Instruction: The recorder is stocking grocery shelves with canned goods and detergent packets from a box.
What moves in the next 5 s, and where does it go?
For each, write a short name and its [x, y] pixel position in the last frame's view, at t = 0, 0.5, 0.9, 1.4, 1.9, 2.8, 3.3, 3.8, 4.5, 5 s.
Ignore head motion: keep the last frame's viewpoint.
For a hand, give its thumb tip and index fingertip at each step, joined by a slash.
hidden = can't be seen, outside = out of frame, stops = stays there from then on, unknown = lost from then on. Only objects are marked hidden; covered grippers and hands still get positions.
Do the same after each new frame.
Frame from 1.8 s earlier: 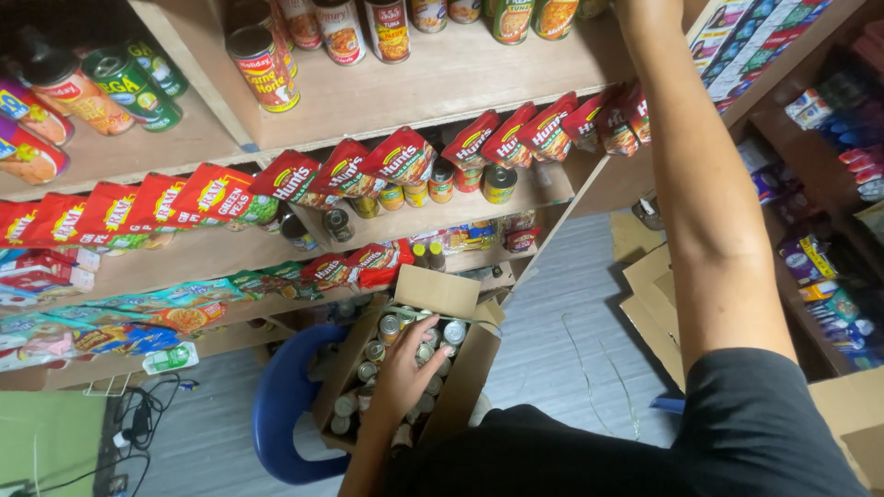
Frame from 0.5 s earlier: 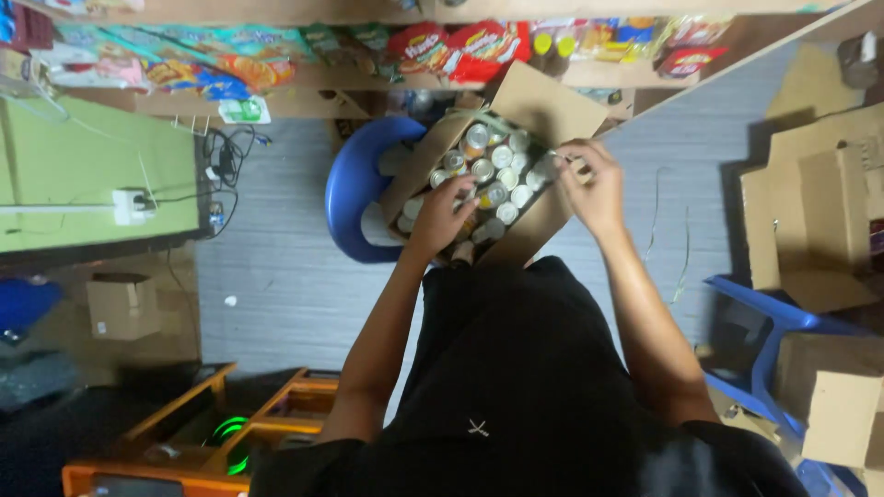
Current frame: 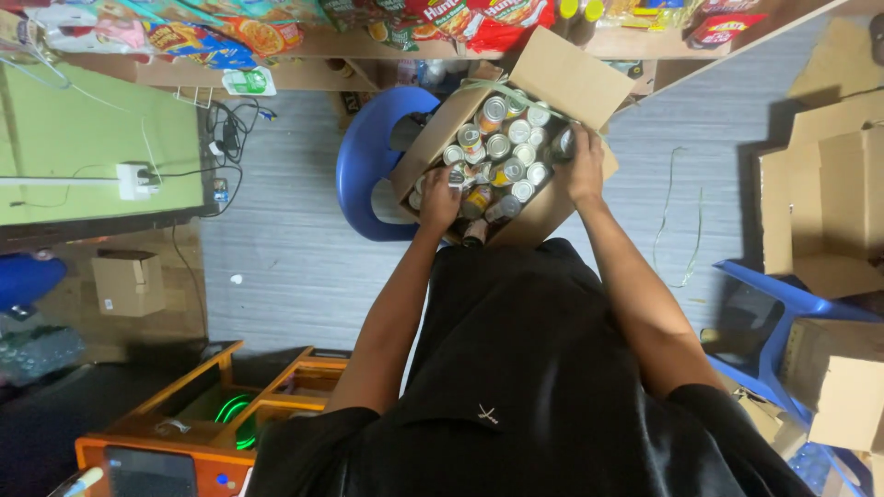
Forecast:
green-labeled can: [564, 144] [560, 160] [564, 165] [591, 152] [731, 73] outside outside hidden hidden hidden
left hand: [457, 190]/[451, 165] [532, 194]/[521, 151] [574, 191]/[561, 146] [598, 183]/[587, 128] [632, 165]/[624, 97] [559, 155]/[558, 122] [562, 159]/[560, 130] [554, 159]/[552, 131] [522, 169]/[522, 157] [465, 179]/[466, 158]
right hand: [555, 166]/[574, 122] [574, 163]/[588, 132] [588, 177]/[594, 134] [604, 161]/[619, 120] [684, 110]/[767, 49] outside outside unknown

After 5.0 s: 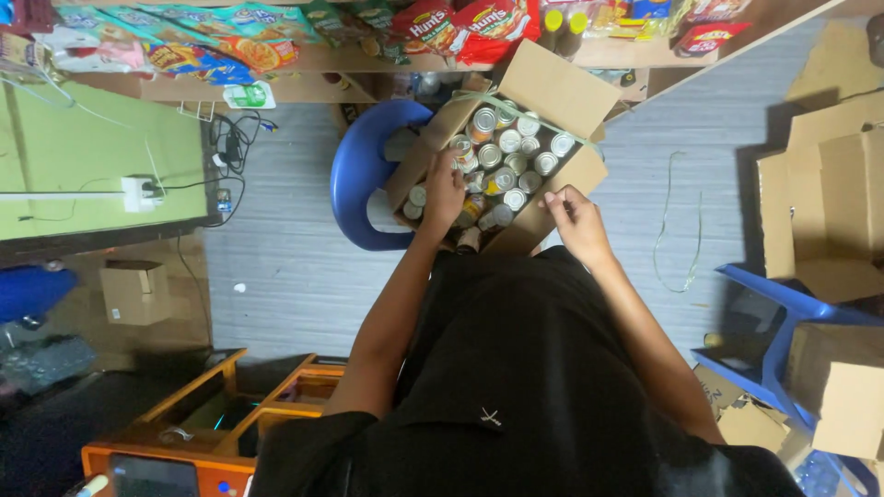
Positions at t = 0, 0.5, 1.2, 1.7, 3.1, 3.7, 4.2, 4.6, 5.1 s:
orange Holiday can: [482, 126] [491, 123] [503, 118] [585, 131] outside outside outside outside hidden
left hand: [458, 171]/[459, 151] [497, 131]/[487, 95] [505, 130]/[490, 99] [539, 114]/[540, 89] outside outside outside outside [398, 92]/[336, 28]
right hand: [547, 197]/[547, 206] [541, 198]/[539, 191] [555, 184]/[552, 177] [547, 165]/[572, 115] [446, 165]/[459, 104] [440, 168]/[450, 113] [441, 170]/[448, 116] [444, 172]/[452, 123] [477, 180]/[481, 156]

